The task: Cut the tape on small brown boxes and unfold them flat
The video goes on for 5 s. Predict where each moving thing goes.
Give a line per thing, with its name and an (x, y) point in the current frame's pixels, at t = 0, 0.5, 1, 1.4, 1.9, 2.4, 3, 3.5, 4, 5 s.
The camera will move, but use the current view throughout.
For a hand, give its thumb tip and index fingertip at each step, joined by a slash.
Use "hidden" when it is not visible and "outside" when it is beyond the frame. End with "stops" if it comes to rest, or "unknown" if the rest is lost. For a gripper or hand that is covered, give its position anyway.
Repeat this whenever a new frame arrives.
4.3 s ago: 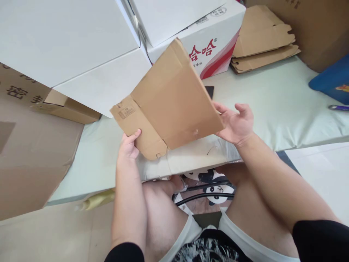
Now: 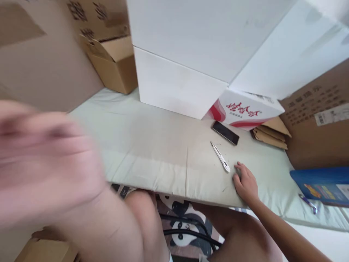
small brown cardboard box: (115, 64) (115, 64) (113, 73) (136, 128) (197, 159) (201, 159) (195, 159) (200, 156) (207, 147) (185, 119)
white utility knife: (221, 157) (221, 157) (221, 157) (221, 157) (221, 157) (221, 157) (221, 157) (221, 157) (224, 156) (230, 153)
right hand: (235, 174)/(232, 168) (178, 126)/(174, 123) (96, 67)/(102, 74) (159, 151)/(156, 160) (223, 200)/(219, 210) (226, 176)/(237, 158) (210, 193)/(217, 157) (231, 184)/(232, 150) (238, 182)/(244, 144) (227, 157)/(226, 157)

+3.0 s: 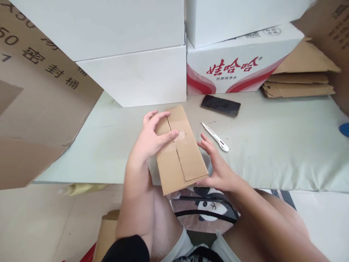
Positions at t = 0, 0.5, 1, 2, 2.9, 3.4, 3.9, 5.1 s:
small brown cardboard box: (179, 149) (184, 145) (190, 133) (156, 112) (164, 119) (141, 103) (181, 119) (198, 129)
white utility knife: (216, 138) (216, 138) (218, 136) (222, 131) (213, 143) (228, 136) hidden hidden
left hand: (178, 132)/(169, 115) (151, 120)/(150, 113) (159, 126)/(174, 129) (139, 123)/(157, 116) (147, 132)/(157, 119) (132, 126)/(150, 108) (159, 126)/(172, 120) (162, 124)/(164, 117)
right hand: (192, 183)/(194, 144) (205, 174)/(211, 132) (208, 172)/(222, 121) (221, 137)/(221, 136) (214, 149)/(202, 149) (226, 143)/(216, 144) (216, 151)/(218, 129) (218, 158)/(220, 130)

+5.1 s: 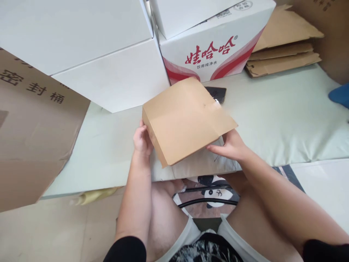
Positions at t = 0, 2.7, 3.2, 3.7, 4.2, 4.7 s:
small brown cardboard box: (187, 122) hidden (170, 132) (188, 121) (185, 120) (188, 115)
right hand: (204, 147)/(204, 119) (237, 108)/(215, 110) (210, 132)/(214, 127) (229, 109)/(221, 111) (215, 121)/(226, 101) (196, 145)/(214, 111)

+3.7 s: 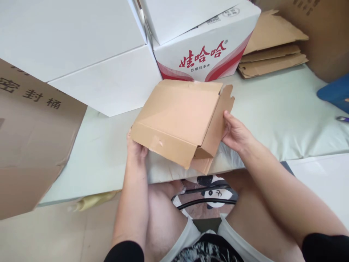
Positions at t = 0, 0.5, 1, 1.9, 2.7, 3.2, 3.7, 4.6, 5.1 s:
small brown cardboard box: (183, 122) (180, 121) (183, 116) (171, 130) (205, 125) (234, 87) (265, 47) stops
small brown cardboard box: hidden hidden hidden hidden hidden hidden hidden (37, 91) (43, 103)
left hand: (142, 125)/(143, 123) (144, 124)/(142, 122) (153, 125)/(150, 123) (142, 133)/(148, 129) (140, 127)/(145, 124) (145, 126)/(151, 126) (138, 123)/(144, 125) (82, 150)/(86, 151) (80, 150)/(85, 150)
right hand: (222, 110)/(215, 112) (209, 122)/(220, 102) (192, 145)/(208, 112) (198, 150)/(187, 142) (240, 140)/(234, 126) unknown

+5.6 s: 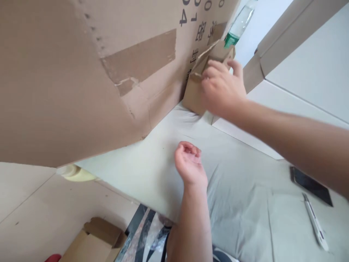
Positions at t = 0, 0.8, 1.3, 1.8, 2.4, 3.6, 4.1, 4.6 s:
small brown cardboard box: (204, 82) outside outside outside outside outside outside outside
left hand: (181, 146)/(189, 150) outside/(316, 170) outside outside/(348, 191) outside/(346, 196) (329, 195)/(291, 170) (326, 203)/(297, 192) outside/(314, 206)
right hand: (205, 91)/(204, 94) outside outside outside outside outside outside outside

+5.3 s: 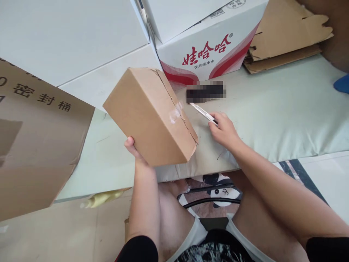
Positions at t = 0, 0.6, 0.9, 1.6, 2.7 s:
small brown cardboard box: (152, 118) (155, 119) (155, 119) hidden (162, 117)
white utility knife: (206, 114) (201, 117) (200, 117) (194, 129) (200, 118)
left hand: (129, 135)/(141, 120) (139, 133)/(148, 122) (138, 133)/(147, 121) unknown
right hand: (210, 123)/(205, 117) (205, 125)/(199, 117) (205, 126)/(199, 118) (198, 134)/(190, 128) (202, 133)/(196, 129)

